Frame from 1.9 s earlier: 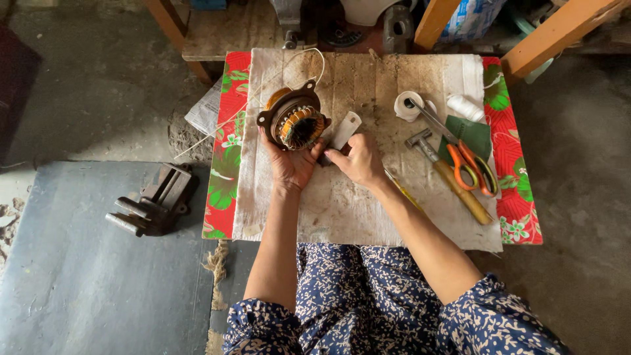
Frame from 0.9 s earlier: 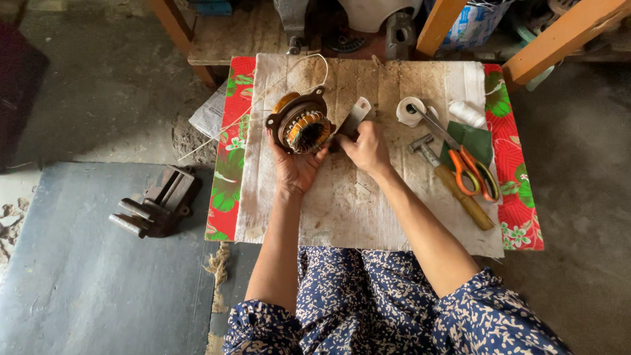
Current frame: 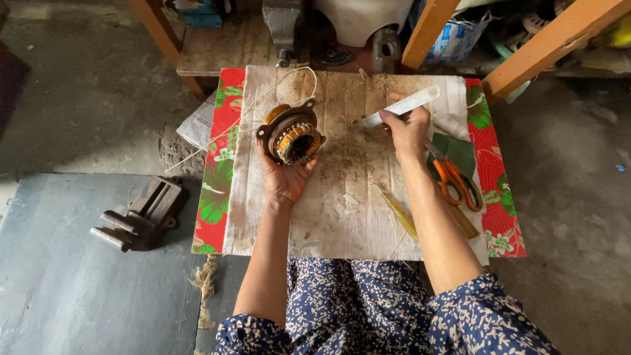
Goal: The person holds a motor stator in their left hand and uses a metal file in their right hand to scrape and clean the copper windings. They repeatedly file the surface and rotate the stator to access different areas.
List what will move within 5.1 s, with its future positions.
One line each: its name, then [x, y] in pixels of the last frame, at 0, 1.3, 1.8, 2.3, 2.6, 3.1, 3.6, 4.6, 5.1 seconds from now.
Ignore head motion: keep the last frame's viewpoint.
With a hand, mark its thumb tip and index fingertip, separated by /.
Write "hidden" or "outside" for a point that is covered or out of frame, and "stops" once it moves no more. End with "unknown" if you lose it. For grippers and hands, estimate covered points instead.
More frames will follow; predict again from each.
flat metal file: [399, 107] [390, 125] [379, 154] [381, 162] [389, 161] [372, 152] [391, 136] [400, 137] [392, 128]
right hand: [381, 112]/[391, 98] [376, 125]/[376, 120] [392, 154]/[380, 145] [388, 157]/[377, 152] [383, 156]/[381, 155] [362, 167]/[368, 166] [372, 152]/[378, 143] [386, 148]/[389, 148] [381, 139]/[387, 143]

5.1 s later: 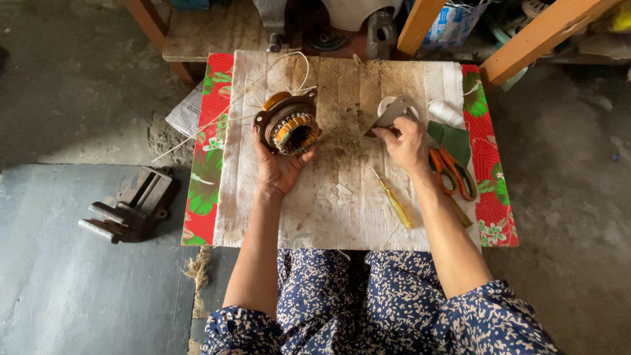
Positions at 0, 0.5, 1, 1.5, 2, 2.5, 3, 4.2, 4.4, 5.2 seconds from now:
flat metal file: [388, 115] [392, 119] [399, 105] [399, 101] [393, 106] [389, 104] [385, 107] [374, 98] [380, 100] [371, 125]
right hand: [377, 127]/[383, 130] [375, 123]/[377, 124] [381, 118]/[387, 115] [382, 115]/[382, 109] [384, 117]/[383, 110] [384, 116]/[383, 111] [380, 131]/[376, 126] [369, 117]/[367, 111] [368, 122]/[366, 121] [358, 140]/[359, 139]

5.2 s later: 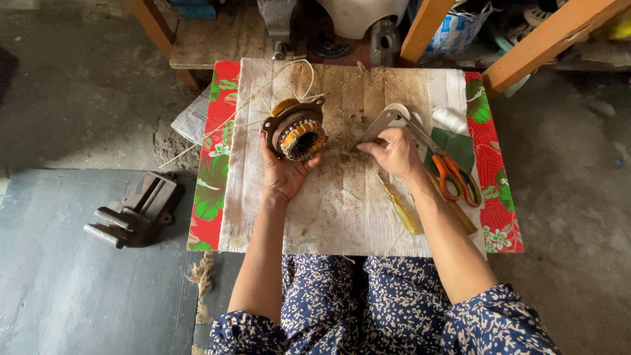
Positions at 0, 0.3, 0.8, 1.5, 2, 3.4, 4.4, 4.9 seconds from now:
flat metal file: [375, 130] [373, 120] [370, 120] [377, 126] [381, 134] [371, 121] [361, 123] [370, 115]
right hand: [361, 145]/[362, 144] [367, 131]/[363, 129] [365, 131]/[364, 132] [362, 138]/[362, 136] [365, 138]/[365, 140] [356, 137]/[357, 133] [353, 135]/[363, 138] [365, 129]/[370, 134]

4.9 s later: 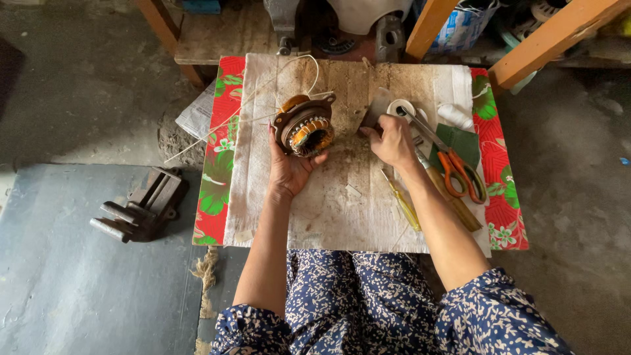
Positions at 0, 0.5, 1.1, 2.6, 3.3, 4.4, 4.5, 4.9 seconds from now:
flat metal file: [375, 111] [380, 107] [357, 109] [373, 94] [369, 96] [374, 65] [360, 65] [369, 103]
right hand: [370, 125]/[375, 131] [368, 121]/[376, 124] [350, 129]/[356, 131] [358, 109]/[359, 109] [355, 117]/[359, 116] [359, 84]/[364, 77] [348, 83]/[350, 79] [354, 106]/[354, 103]

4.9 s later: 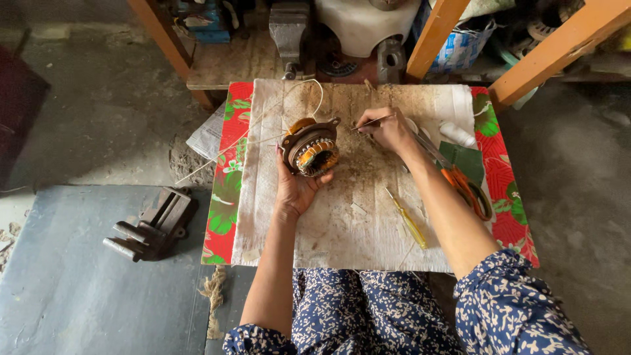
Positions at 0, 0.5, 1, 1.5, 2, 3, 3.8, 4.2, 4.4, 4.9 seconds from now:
flat metal file: [371, 122] [362, 111] [359, 102] [372, 95] [375, 98] [384, 114] [375, 102] [372, 109] [375, 104] [368, 105]
right hand: [357, 126]/[357, 122] [350, 120]/[350, 116] [338, 114]/[344, 101] [358, 108]/[359, 102] [357, 108]/[360, 102] [374, 133]/[378, 124] [363, 122]/[372, 115] [361, 126]/[365, 123] [363, 121]/[381, 119] [359, 122]/[367, 117]

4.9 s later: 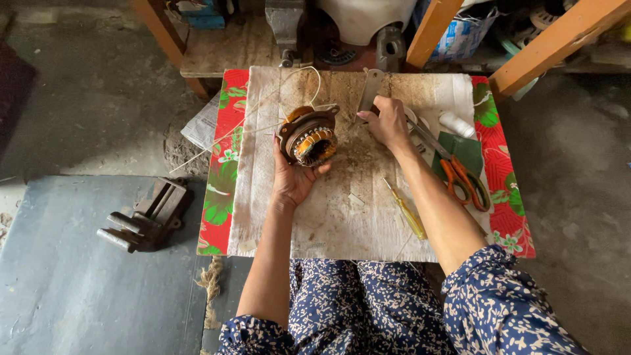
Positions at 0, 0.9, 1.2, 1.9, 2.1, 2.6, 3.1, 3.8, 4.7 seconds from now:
flat metal file: [369, 95] [377, 94] [359, 108] [370, 95] [413, 87] [381, 93] [392, 101] [387, 93] [400, 109]
right hand: [359, 113]/[367, 107] [364, 113]/[370, 109] [356, 123]/[366, 132] [360, 113]/[369, 111] [389, 104]/[393, 102] [370, 111]/[378, 104] [378, 117]/[388, 109] [374, 107]/[378, 97] [385, 126]/[390, 115]

